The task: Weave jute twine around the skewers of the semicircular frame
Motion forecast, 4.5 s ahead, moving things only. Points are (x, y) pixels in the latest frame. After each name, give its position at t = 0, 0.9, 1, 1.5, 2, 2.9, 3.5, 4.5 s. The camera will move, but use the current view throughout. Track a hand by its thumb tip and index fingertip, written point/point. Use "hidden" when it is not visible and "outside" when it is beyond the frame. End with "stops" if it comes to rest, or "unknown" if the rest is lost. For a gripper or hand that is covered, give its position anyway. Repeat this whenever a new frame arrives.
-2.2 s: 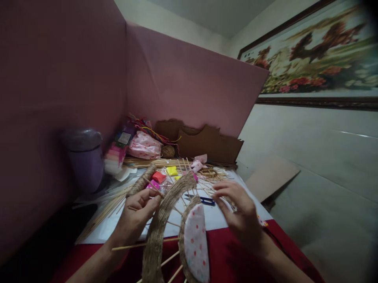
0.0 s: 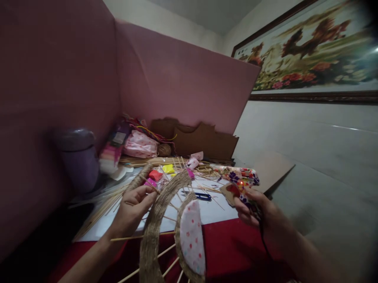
floral hot glue gun: (243, 182) (187, 192) (186, 191) (185, 191) (187, 194) stops
left hand: (160, 194)/(159, 197) (159, 194)/(161, 202) (159, 194)/(161, 202) (159, 194)/(162, 201) (159, 195)/(163, 201) (159, 195)/(160, 204) (159, 195)/(163, 202) (159, 195)/(161, 206)
right hand: (241, 187)/(245, 202) (180, 200)/(190, 213) (179, 201)/(192, 214) (179, 201)/(192, 214) (182, 206)/(195, 219) stops

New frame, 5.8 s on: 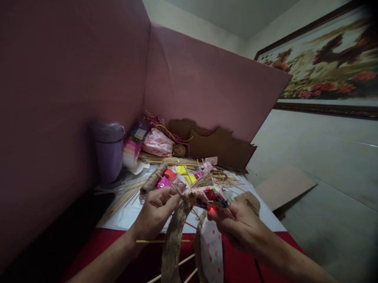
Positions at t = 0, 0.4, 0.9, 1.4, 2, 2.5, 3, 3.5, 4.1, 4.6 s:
floral hot glue gun: (213, 199) (214, 199) (213, 199) (214, 198) (215, 198) (216, 199) (253, 187) (253, 206) (260, 214) (260, 214)
right hand: (210, 210)/(224, 226) (211, 210)/(225, 225) (209, 210)/(223, 224) (211, 210)/(223, 227) (211, 210)/(225, 229) (211, 211)/(223, 227) (245, 196)/(245, 215) (257, 210)/(256, 209) (195, 193)/(189, 197) (192, 189)/(188, 195)

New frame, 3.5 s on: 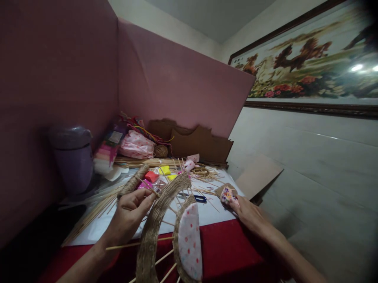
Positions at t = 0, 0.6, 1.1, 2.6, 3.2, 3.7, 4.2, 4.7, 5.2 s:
right hand: (234, 200)/(234, 199) (171, 193)/(166, 198) (169, 190)/(166, 196) (171, 194)/(163, 193) (171, 198)/(166, 202) (168, 200)/(163, 203) (165, 200)/(159, 201) (167, 202)/(161, 205) (168, 199)/(160, 201)

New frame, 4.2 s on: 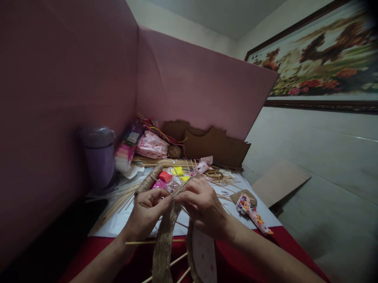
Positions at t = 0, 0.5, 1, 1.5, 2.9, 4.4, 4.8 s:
right hand: (182, 201)/(175, 202) (184, 203)/(177, 206) (184, 200)/(176, 201) (184, 202)/(176, 204) (176, 191)/(178, 191) (184, 203)/(173, 198) (181, 200)/(174, 197)

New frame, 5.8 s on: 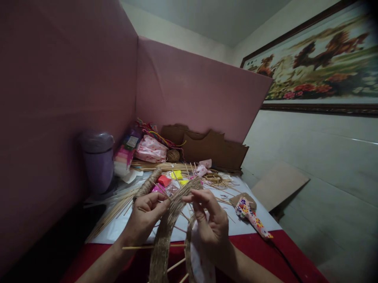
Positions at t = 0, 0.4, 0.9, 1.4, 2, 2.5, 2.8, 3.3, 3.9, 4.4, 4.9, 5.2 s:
semicircular jute and skewer frame: (178, 242) (179, 243) (179, 242) (180, 238) (186, 236) (186, 237) (186, 237) (185, 240) (187, 240) (187, 240) (184, 243) (182, 244)
left hand: (173, 201)/(169, 208) (172, 200)/(172, 206) (172, 201)/(171, 206) (172, 199)/(168, 207) (175, 198)/(173, 208) (175, 199)/(173, 208) (177, 200)/(174, 208) (164, 197)/(177, 203) (175, 208)/(174, 209) (174, 204)/(176, 199) (174, 203)/(183, 198) (175, 206)/(182, 198)
right hand: (196, 203)/(191, 192) (198, 198)/(196, 185) (209, 190)/(211, 177) (196, 196)/(187, 185) (198, 195)/(192, 188) (198, 194)/(190, 187) (199, 194)/(190, 185) (199, 194)/(191, 185) (200, 195)/(190, 185) (200, 194)/(191, 186) (196, 193)/(187, 187) (201, 191)/(204, 177)

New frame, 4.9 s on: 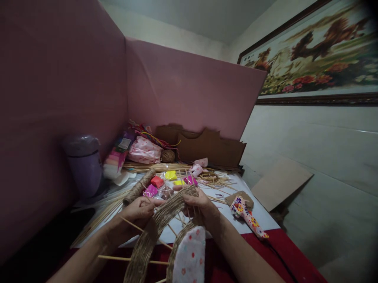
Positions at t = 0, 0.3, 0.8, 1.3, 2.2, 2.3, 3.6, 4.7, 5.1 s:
semicircular jute and skewer frame: (167, 248) (163, 248) (161, 246) (160, 247) (160, 248) (159, 248) (157, 248) stops
right hand: (183, 194)/(175, 188) (188, 192)/(191, 177) (181, 206)/(172, 203) (180, 205)/(169, 200) (176, 197)/(171, 202) (175, 197)/(170, 203) (175, 199)/(167, 201) (171, 198)/(168, 203) (171, 198)/(170, 202)

